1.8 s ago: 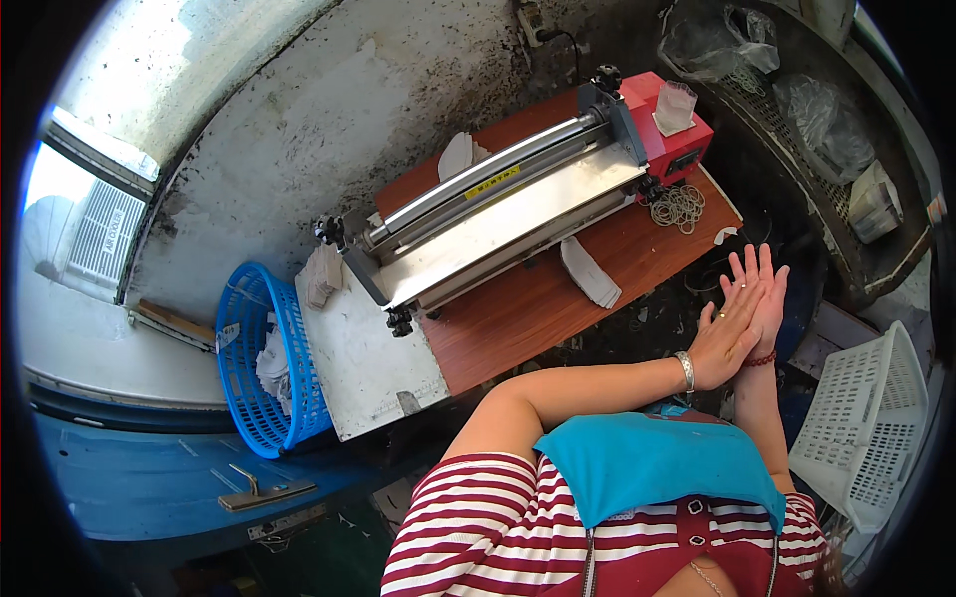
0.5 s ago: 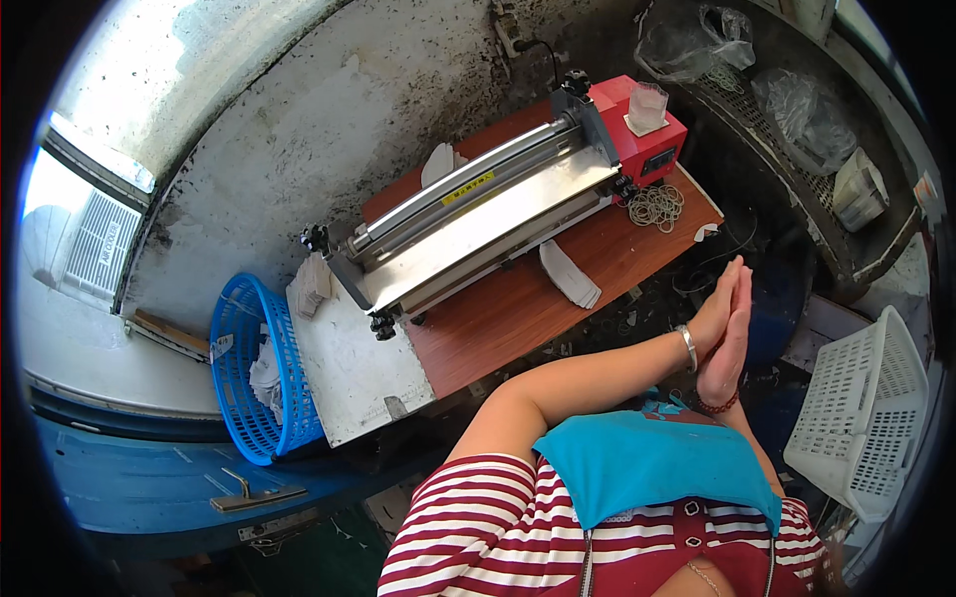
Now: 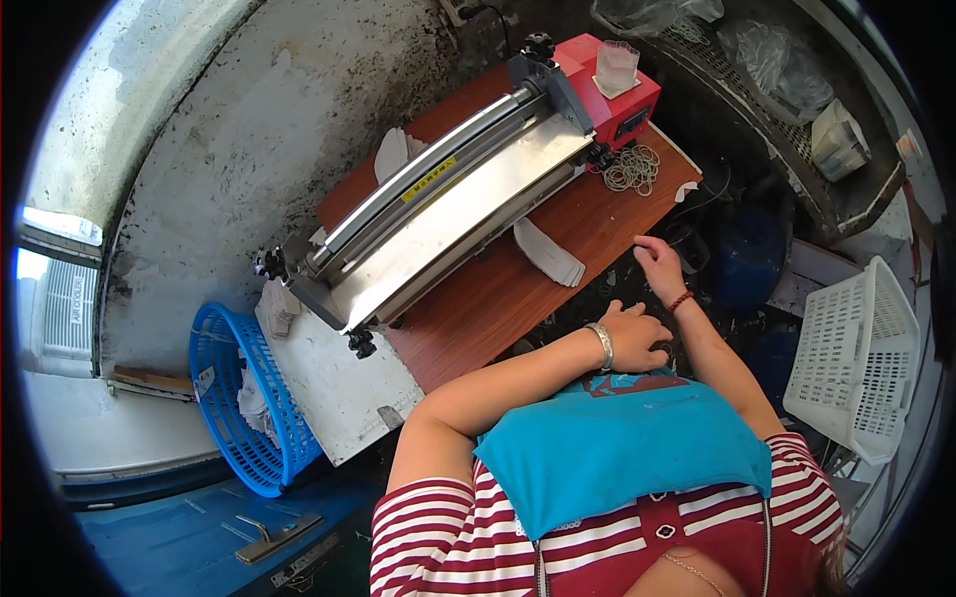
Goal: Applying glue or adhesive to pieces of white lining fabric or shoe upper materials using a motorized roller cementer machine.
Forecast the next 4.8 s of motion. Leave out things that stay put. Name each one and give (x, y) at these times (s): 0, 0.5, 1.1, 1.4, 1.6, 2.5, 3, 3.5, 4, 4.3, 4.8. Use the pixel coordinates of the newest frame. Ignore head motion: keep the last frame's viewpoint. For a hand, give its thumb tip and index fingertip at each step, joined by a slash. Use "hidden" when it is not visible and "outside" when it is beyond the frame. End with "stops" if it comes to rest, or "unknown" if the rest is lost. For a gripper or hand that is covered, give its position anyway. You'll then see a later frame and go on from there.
stack of white lining pieces: (547, 254) (541, 254) (492, 270) (446, 220) (439, 224) (445, 214) stops
white lining piece: hidden hidden hidden hidden hidden (423, 188) (453, 153) (461, 137) (413, 112) (393, 149) (383, 133)
left hand: (660, 358)/(664, 336) (555, 330)/(565, 309) (482, 285)/(476, 252) (425, 246)/(415, 217) (423, 256)/(419, 234) (412, 176)/(412, 161) (457, 140)/(456, 158) (456, 151)/(460, 158) (404, 129)/(403, 126) (399, 167)/(401, 158) (448, 131)/(453, 132)
right hand: (637, 249)/(638, 238) (556, 270)/(568, 253) (520, 270)/(511, 249) (474, 214)/(473, 192) (478, 223)/(469, 198) (502, 192)/(490, 183) (517, 171)/(506, 160) (512, 174)/(501, 166) (492, 194)/(478, 180) (489, 236)/(474, 208) (485, 240)/(476, 225)

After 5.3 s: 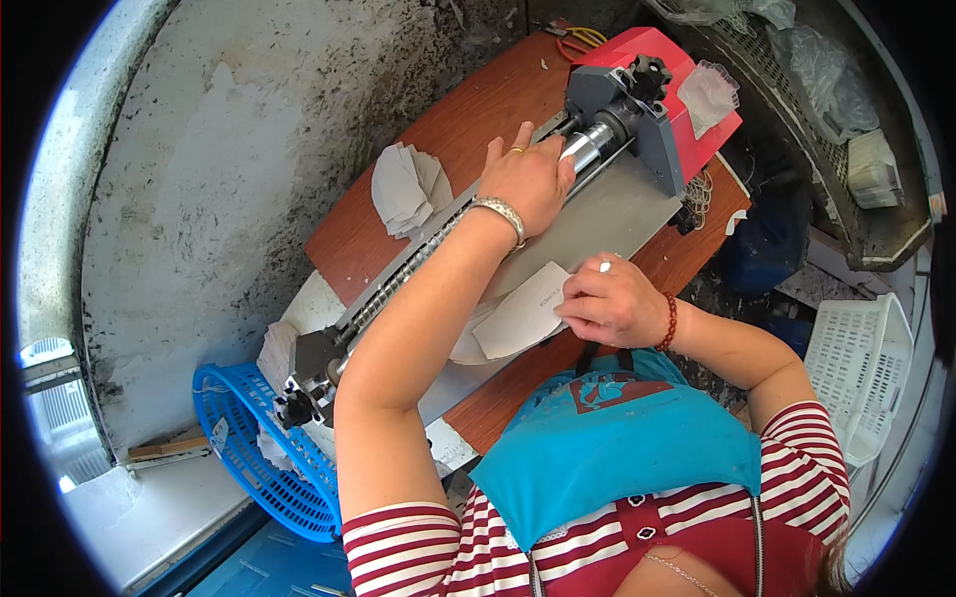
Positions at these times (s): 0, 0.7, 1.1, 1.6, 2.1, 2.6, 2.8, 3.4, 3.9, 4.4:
white lining piece: (523, 310) (553, 255) (479, 170) (395, 178) stops
black adjustment knob: (683, 221) (683, 221) (683, 221) (683, 221) (676, 212) (676, 204) stops
left hand: (567, 158)/(557, 144) (506, 171)/(501, 185) (459, 172)/(457, 170) (392, 187)/(390, 168) (398, 190)/(394, 175) (401, 188)/(398, 171) stops
right hand: (574, 317)/(571, 311) (585, 252)/(586, 249) (609, 262)/(610, 257) (682, 235)/(684, 224) (668, 219)/(680, 199) (669, 211)/(670, 196) stops

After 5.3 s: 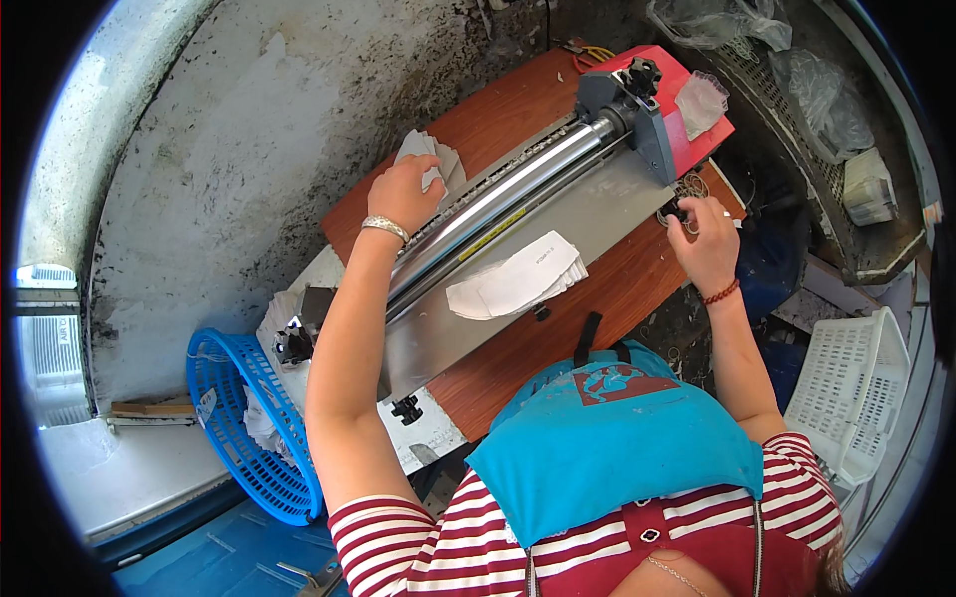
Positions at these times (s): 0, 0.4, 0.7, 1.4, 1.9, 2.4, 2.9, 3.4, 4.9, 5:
white lining piece: hidden (512, 274) (556, 235) (551, 223) (475, 149) (416, 167) (410, 159) (410, 159) hidden hidden
white lining piece: hidden hidden hidden hidden hidden (487, 237) (529, 218) (547, 201) (415, 132) (402, 139)
left hand: (437, 181)/(438, 165) (459, 184)/(459, 167) (480, 182)/(478, 172) (496, 175)/(495, 179) (449, 159)/(447, 155) (416, 191)/(414, 182) (470, 175)/(468, 174) (488, 184)/(487, 183) (426, 138)/(421, 136) (394, 125)/(389, 121)
right hand: (667, 226)/(678, 202) (576, 260)/(562, 249) (610, 235)/(600, 223) (599, 233)/(590, 223) (578, 243)/(573, 233) (547, 301)/(537, 286) (592, 245)/(579, 228) (593, 232)/(581, 215) (586, 238)/(575, 225) (585, 238)/(573, 224)

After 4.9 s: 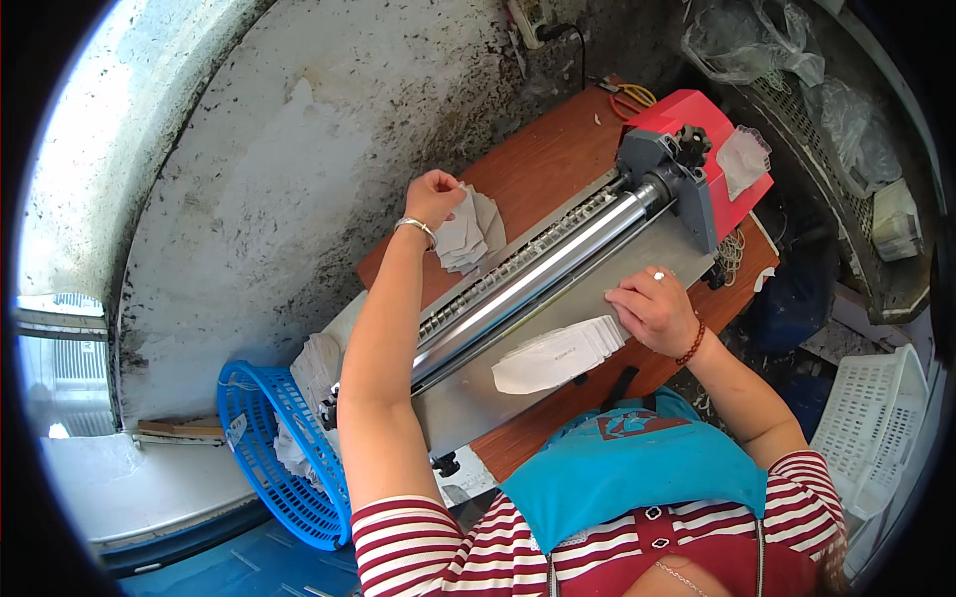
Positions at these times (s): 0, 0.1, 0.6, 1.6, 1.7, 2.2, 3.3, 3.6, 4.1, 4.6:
left hand: (462, 193)/(457, 190) (429, 177)/(424, 172) (460, 239)/(462, 236) (466, 240)/(469, 233) (466, 241)/(470, 236) (463, 252)/(472, 244) (462, 245)/(467, 242) (464, 233)/(469, 233) (473, 215)/(479, 209) (505, 238)/(512, 229)
right hand: (625, 307)/(615, 296) (623, 306)/(613, 296) (624, 305)/(614, 295) (623, 303)/(614, 296) (623, 304)/(615, 296) (624, 303)/(614, 295) (623, 301)/(614, 293) (623, 303)/(614, 296) (598, 367)/(588, 348) (592, 367)/(592, 360)

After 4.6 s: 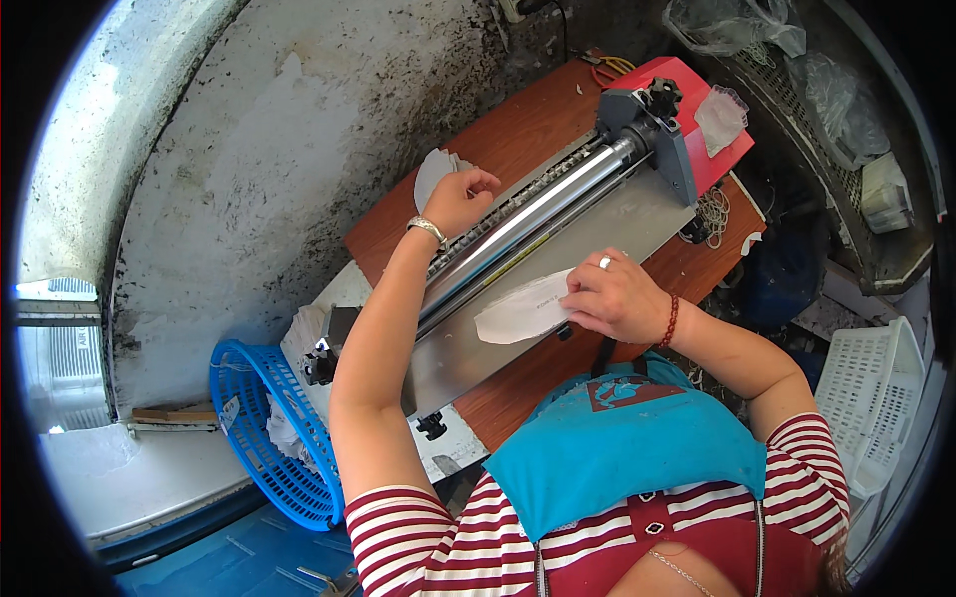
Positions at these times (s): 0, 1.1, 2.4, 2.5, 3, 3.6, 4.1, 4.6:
white lining piece: (530, 304) (532, 303) (516, 186) (506, 166) (441, 181) stops
white lining piece: hidden hidden hidden hidden hidden (531, 303) (586, 256) (586, 251)
left hand: (488, 196)/(495, 188) (501, 205)/(508, 196) (496, 188)/(494, 185) (479, 173)/(477, 171) (448, 213)/(445, 202) (452, 197)/(450, 189) (526, 199)/(528, 190) (587, 289)/(590, 267)
right hand: (577, 317)/(576, 309) (574, 311)/(578, 306) (604, 249)/(610, 247) (608, 251)/(612, 248) (606, 265)/(607, 254) (578, 308)/(571, 298) (630, 269)/(630, 263) (622, 246)/(627, 246)

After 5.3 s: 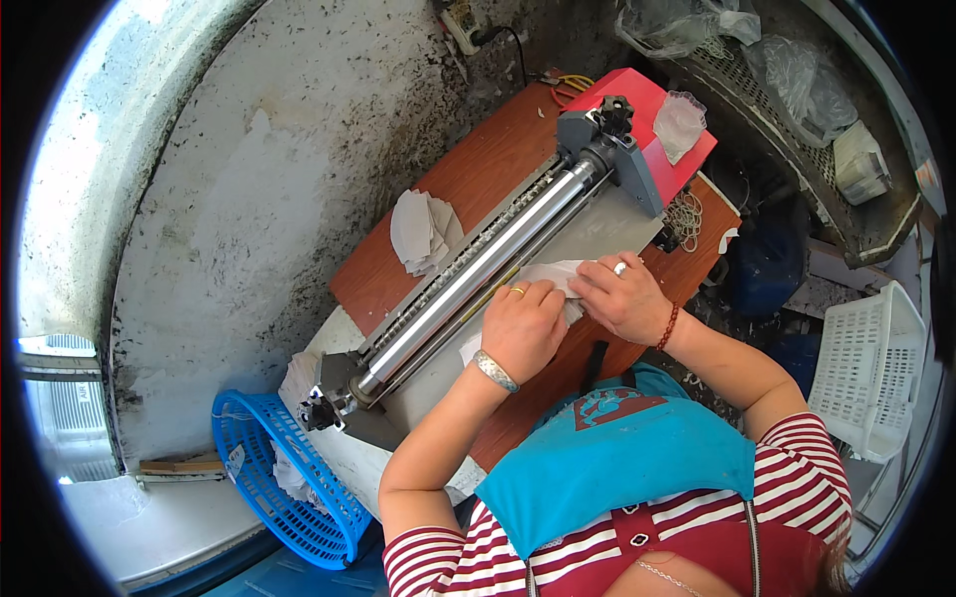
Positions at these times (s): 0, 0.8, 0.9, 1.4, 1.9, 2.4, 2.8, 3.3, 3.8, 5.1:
white lining piece: (553, 276) (495, 212) (489, 213) (510, 220) (507, 241) (531, 248) (558, 270) (554, 269) (553, 267) (484, 202)
left hand: (557, 310)/(558, 298) (474, 211)/(474, 210) (470, 206)/(470, 207) (492, 218)/(496, 212) (498, 239)/(506, 205) (502, 241)/(504, 218) (504, 251)/(503, 240) (503, 233)/(499, 217) (507, 230)/(505, 219) (475, 211)/(473, 198)
right hand: (593, 296)/(582, 281) (570, 287)/(563, 270) (571, 288)/(563, 269) (543, 223)/(534, 188) (540, 232)/(532, 219) (553, 228)/(551, 231) (580, 255)/(580, 246) (582, 290)/(571, 280) (585, 279)/(574, 274) (567, 286)/(557, 272)

